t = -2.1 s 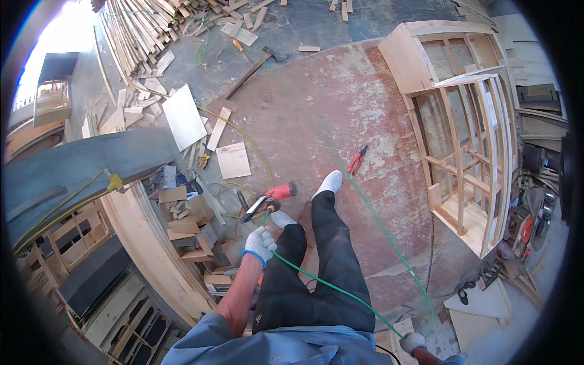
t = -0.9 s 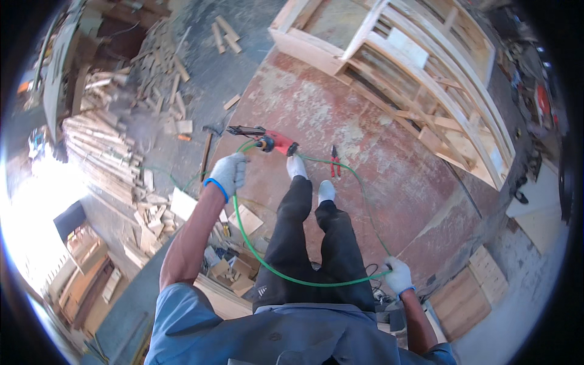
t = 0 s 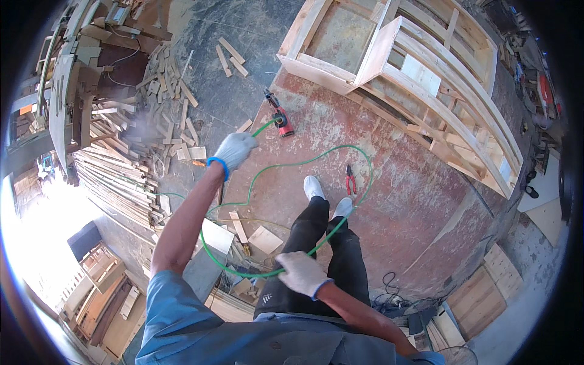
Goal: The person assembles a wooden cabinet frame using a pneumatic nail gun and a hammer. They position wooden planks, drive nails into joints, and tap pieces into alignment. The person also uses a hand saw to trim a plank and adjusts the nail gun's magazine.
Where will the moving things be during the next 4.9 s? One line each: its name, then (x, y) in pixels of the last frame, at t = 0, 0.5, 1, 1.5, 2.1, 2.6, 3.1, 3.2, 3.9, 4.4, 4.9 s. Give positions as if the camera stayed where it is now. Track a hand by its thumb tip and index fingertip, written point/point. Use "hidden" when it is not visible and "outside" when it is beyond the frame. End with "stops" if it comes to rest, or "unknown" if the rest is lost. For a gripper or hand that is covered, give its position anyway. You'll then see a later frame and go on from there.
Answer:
red pneumatic nail gun: (279, 118) (262, 126) stops
green air hose: (260, 275) (257, 179) (238, 174) (306, 235) stops
left hand: (256, 142)/(254, 147) (189, 173)/(190, 177) (208, 210)/(209, 212) (305, 262)/(306, 262) (334, 289)/(339, 287) (349, 303)/(352, 301) (255, 347)/(263, 332) outside outside (342, 275)/(343, 269) (347, 291)/(343, 289)
right hand: (283, 272)/(283, 261) (337, 204)/(340, 200) (343, 212)/(344, 207) (356, 246)/(357, 242) (375, 252)/(376, 250) (373, 267)/(379, 266) (365, 272)/(369, 271) (363, 272)/(367, 270) (365, 271)/(368, 270) (369, 269)/(372, 269) (375, 265)/(379, 262)

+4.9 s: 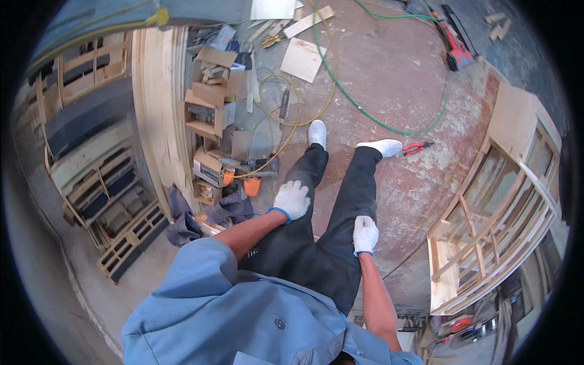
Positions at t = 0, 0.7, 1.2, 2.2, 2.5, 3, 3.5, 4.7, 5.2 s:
hand saw with dark handle: (242, 60) (242, 60) (242, 60) (242, 60) (242, 60) (243, 55) (255, 58) (380, 43) (523, 123)
left hand: (307, 199)/(304, 191) (303, 203)/(300, 199) (300, 200)/(299, 198) (273, 113)/(274, 114) (255, 67)/(252, 70) (274, 59)/(274, 60) (286, 66)/(289, 65) (398, 47)/(404, 55) (500, 99)/(497, 107)
right hand: (360, 217)/(360, 218) (362, 210)/(365, 216) (360, 206)/(365, 212) (381, 182)/(379, 187) (387, 165)/(384, 169) (353, 140)/(351, 145) (344, 87)/(343, 92) (445, 63)/(439, 62) (543, 142)/(541, 142)

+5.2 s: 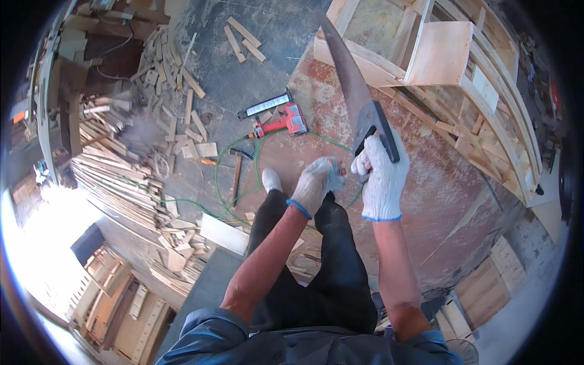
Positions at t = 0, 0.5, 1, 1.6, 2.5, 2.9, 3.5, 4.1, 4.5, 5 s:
hand saw with dark handle: (354, 91) (339, 103) (329, 98) (333, 96) (325, 98) (313, 96) (312, 93) (327, 91) (323, 91) (320, 79)
left hand: (326, 162)/(336, 162) (274, 178)/(280, 180) (267, 167)/(272, 166) (288, 65)/(292, 62) (332, 38)/(333, 34) stops
right hand: (368, 137)/(369, 134) (323, 135)/(337, 123) (316, 132)/(332, 120) (309, 130)/(325, 125) (286, 135)/(304, 131) (276, 138)/(294, 131) (277, 146)/(296, 138) (287, 137)/(306, 130) (286, 143)/(305, 134) (286, 131)/(305, 123)

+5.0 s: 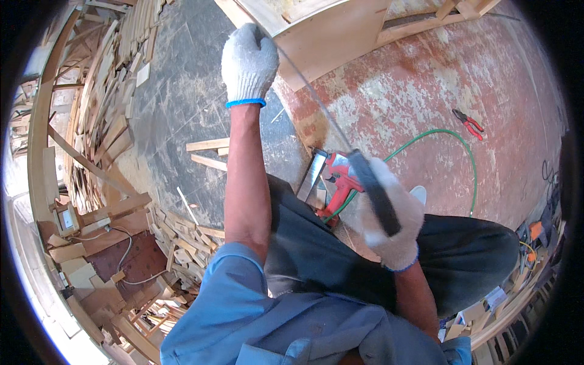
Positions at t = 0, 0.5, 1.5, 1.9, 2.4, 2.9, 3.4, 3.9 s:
hand saw with dark handle: (319, 102) (314, 94) (335, 104) (327, 106) (313, 94) (313, 80) (320, 86) (313, 63)
left hand: (263, 40)/(259, 42) (260, 41)/(256, 40) (257, 52)/(271, 50) (254, 52)/(268, 51) (256, 54)/(273, 54) (261, 56)/(275, 59) (258, 55)/(272, 52) (267, 53)/(281, 58)
right hand: (363, 205)/(376, 166) (354, 183)/(365, 147) (380, 214)/(389, 184) (374, 215)/(386, 186) (362, 187)/(370, 158) (361, 176)/(368, 143) (377, 182)/(380, 154) (365, 151)/(372, 120)

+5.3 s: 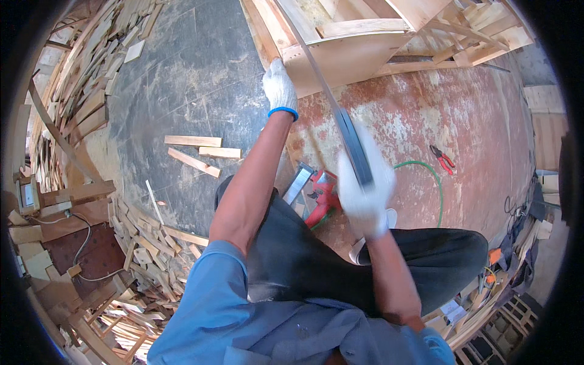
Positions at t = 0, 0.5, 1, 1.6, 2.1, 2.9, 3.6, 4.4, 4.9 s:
hand saw with dark handle: (322, 82) (330, 88) (310, 56) (323, 88) (320, 73) (334, 106) (339, 117) (458, 101) (414, 106)
left hand: (275, 61)/(286, 66) (278, 59)/(289, 67) (274, 56)/(283, 61) (274, 57)/(284, 64) (278, 62)/(286, 66) (275, 58)/(287, 62) (271, 58)/(283, 62) outside (284, 7)/(282, 7)
right hand: (343, 155)/(355, 124) (356, 170)/(366, 141) (332, 114)/(344, 87) (352, 179)/(362, 151) (342, 129)/(350, 102) (358, 197)/(367, 173) (364, 210)/(373, 187) (495, 192)/(490, 217) (468, 172)/(475, 193)

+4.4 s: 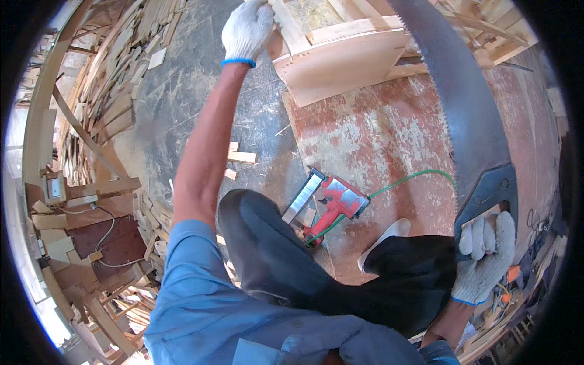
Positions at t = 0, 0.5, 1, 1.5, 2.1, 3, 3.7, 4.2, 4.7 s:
hand saw with dark handle: (465, 105) (422, 111) (413, 113) (427, 147) (341, 132) (196, 114) (214, 49) (210, 40) (205, 37)
left hand: (266, 8)/(262, 1) (284, 13)/(285, 13) (289, 21)/(288, 20) (301, 27)/(297, 15) (289, 17)/(268, 24) (307, 5)/(306, 7) (300, 9)/(308, 20) (300, 12)/(299, 22) (301, 12)/(302, 26)
right hand: (504, 213)/(494, 243) (479, 186)/(485, 211) (475, 197)/(476, 210) (484, 243)/(484, 258) (282, 223)/(267, 228) (141, 111)/(131, 103) (183, 48)/(177, 43) (187, 46)/(181, 42) (180, 47)/(173, 43)

